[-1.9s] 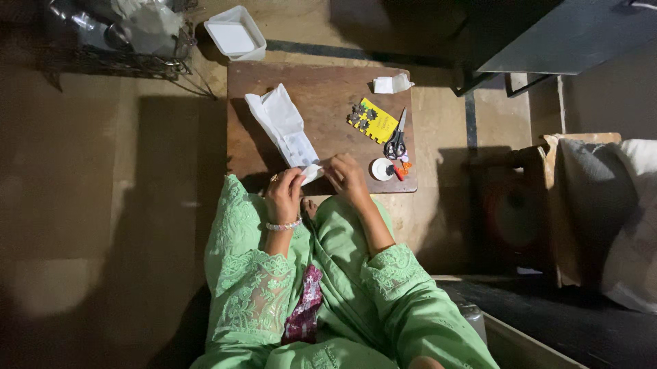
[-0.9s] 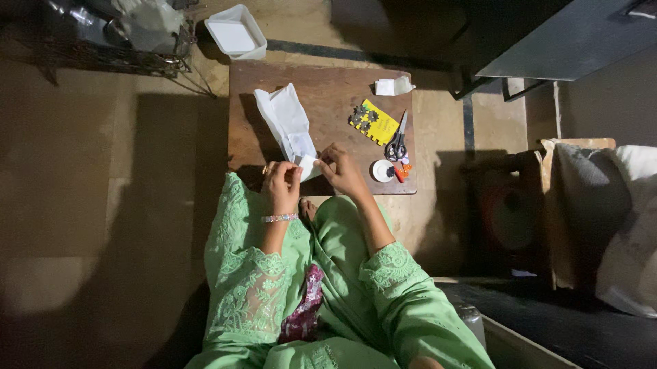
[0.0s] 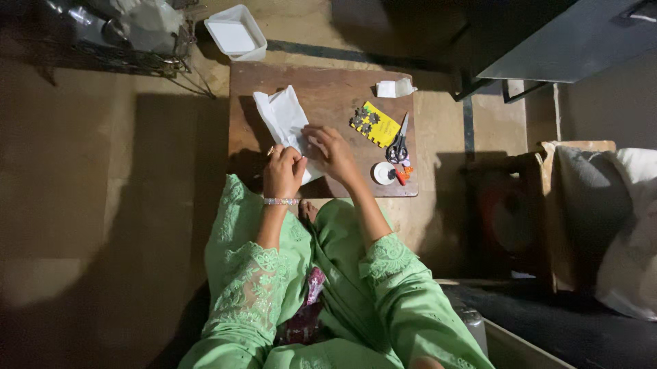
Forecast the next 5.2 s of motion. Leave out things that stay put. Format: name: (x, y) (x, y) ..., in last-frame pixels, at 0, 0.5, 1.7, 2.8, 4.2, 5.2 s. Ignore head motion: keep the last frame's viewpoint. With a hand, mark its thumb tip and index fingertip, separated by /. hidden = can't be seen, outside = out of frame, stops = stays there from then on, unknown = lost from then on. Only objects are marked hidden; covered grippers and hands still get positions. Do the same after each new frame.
white paper bag: (287, 128) (297, 130) (321, 135) (313, 137) stops
left hand: (305, 159)/(296, 161) (305, 161)/(292, 158) (291, 155)/(288, 154) (271, 150)/(264, 149) (292, 187)/(287, 155) (285, 166)/(278, 147)
right hand: (311, 151)/(306, 132) (308, 152)/(309, 136) (309, 171)/(298, 157) (305, 175)/(295, 154) (305, 170)/(297, 154) (299, 169)/(290, 147)

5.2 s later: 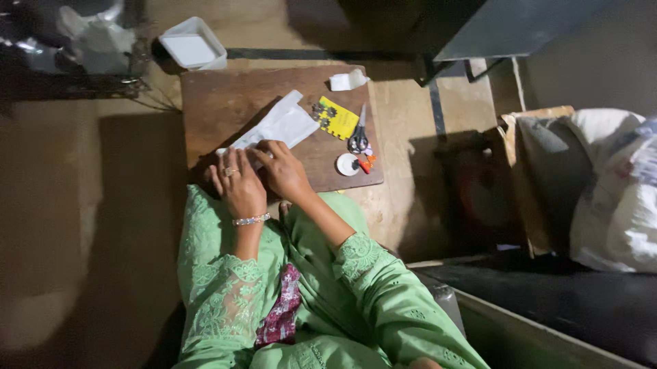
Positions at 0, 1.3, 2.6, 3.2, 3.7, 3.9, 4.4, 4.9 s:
red-handled brush: (363, 165) (363, 161) (361, 173) (362, 177) (359, 182) (362, 180) (364, 176) (356, 176)
small white glue dish: (348, 164) (348, 164) (345, 163) (340, 169) (334, 180) (339, 178) (346, 172) (343, 164)
right hand: (264, 169)/(251, 148) (369, 167)/(373, 165) (369, 186)/(370, 177) (372, 182)/(365, 182) (369, 182)/(364, 180) (372, 181)/(365, 182) (373, 177)/(364, 179) (360, 183)/(361, 176)

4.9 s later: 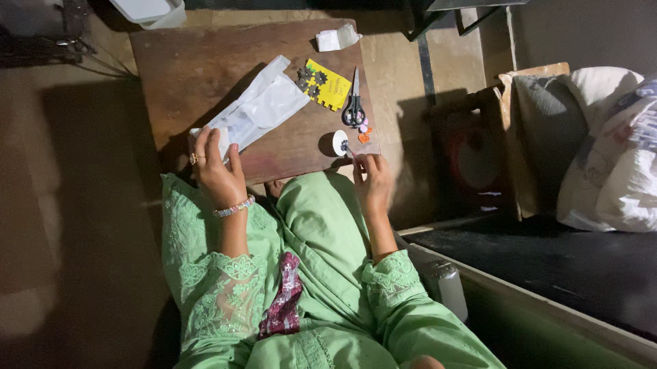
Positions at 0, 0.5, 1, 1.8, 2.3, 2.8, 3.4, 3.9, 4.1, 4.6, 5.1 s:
red-handled brush: (354, 157) (348, 157) (343, 160) (343, 161) (341, 156) (337, 155) (337, 154) (338, 156) (338, 157) (342, 153) (352, 147)
small white glue dish: (340, 144) (326, 155) (323, 155) (326, 150) (325, 145) stops
left hand: (235, 145)/(217, 132) (235, 145)/(218, 132) (234, 145)/(218, 132) (234, 146)/(219, 133) (237, 147)/(220, 133) (238, 147)/(218, 135) (310, 160)/(297, 133) (319, 160)/(322, 126) (319, 161)/(328, 128) (320, 160)/(324, 128) (312, 163)/(299, 142)
right hand: (358, 163)/(359, 157) (353, 158)/(355, 155) (346, 171)/(337, 162) (348, 171)/(322, 157) (345, 161)/(344, 148) (340, 164)/(340, 149) (339, 162)/(339, 150) (342, 160)/(340, 154) (341, 160)/(340, 155) (351, 156)/(351, 150) (357, 151)/(351, 148)

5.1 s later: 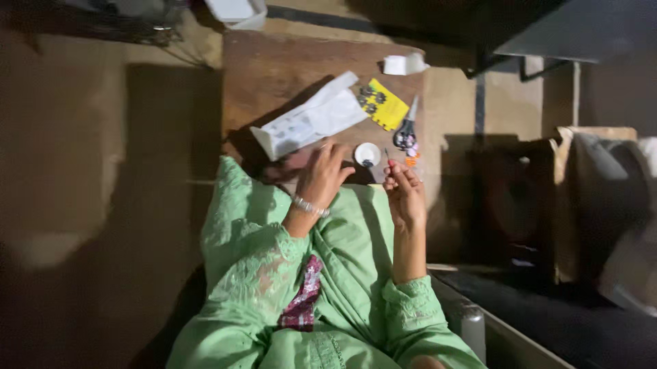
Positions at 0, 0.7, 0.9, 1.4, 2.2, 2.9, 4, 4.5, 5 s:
red-handled brush: (391, 163) (303, 152) (296, 152) (286, 150) (287, 149) (291, 148) (286, 152) (285, 151) (291, 147)
left hand: (351, 171)/(343, 149) (266, 146)/(264, 135) stops
right hand: (396, 168)/(390, 163) (300, 155)/(303, 150) (295, 155)/(298, 150) (290, 155)/(292, 154) (292, 153)/(293, 155) (295, 160)/(297, 155) (289, 156)/(292, 154) (287, 155)/(292, 157) (296, 151)/(299, 158)

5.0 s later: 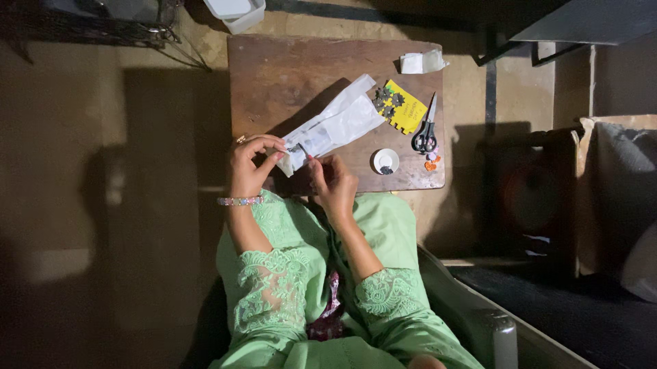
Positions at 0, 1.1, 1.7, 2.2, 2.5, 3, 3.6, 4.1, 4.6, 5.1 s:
white paper bag: (331, 124) (331, 126) (334, 123) (332, 121) (334, 119) (331, 120) (326, 109) stops
red-handled brush: (309, 157) (398, 158) stops
yellow card with dark flowers: (401, 107) (401, 107) (401, 107) (401, 107) (401, 107) (401, 107) (390, 96) stops
left hand: (279, 153)/(280, 149) (283, 156)/(284, 150) (285, 148)/(287, 142) (289, 147)/(287, 141) (289, 148)/(288, 140) (294, 155)/(293, 147) (303, 160)/(302, 151) (307, 148)/(302, 142) (306, 147)/(293, 131) (304, 145)/(291, 130)
right hand: (314, 162)/(317, 167) (410, 153)/(400, 156) (421, 158)/(411, 164) (401, 163)/(404, 157) (402, 163)/(402, 157) (346, 153)/(347, 138) (329, 140)/(326, 113) (324, 139)/(322, 110) (325, 144)/(323, 104) (325, 141)/(327, 109)

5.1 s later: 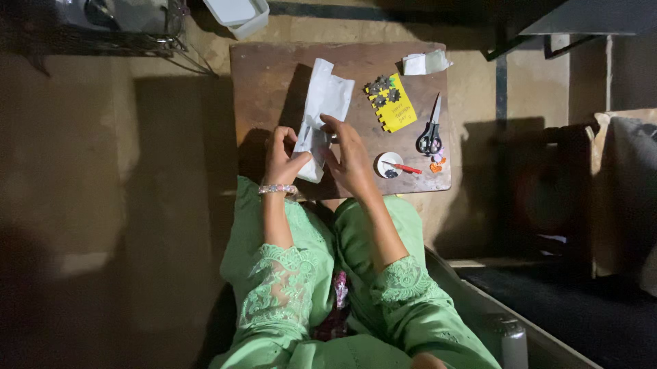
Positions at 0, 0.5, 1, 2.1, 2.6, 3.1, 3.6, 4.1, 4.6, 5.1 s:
right hand: (326, 149)/(326, 117) (326, 177)/(316, 155) (325, 173)/(316, 151) (330, 179)/(312, 162) (334, 182)/(315, 159) (307, 150)/(356, 107) (313, 142)/(347, 111) (318, 149)/(366, 118) (315, 146)/(352, 125) (315, 147)/(340, 127)

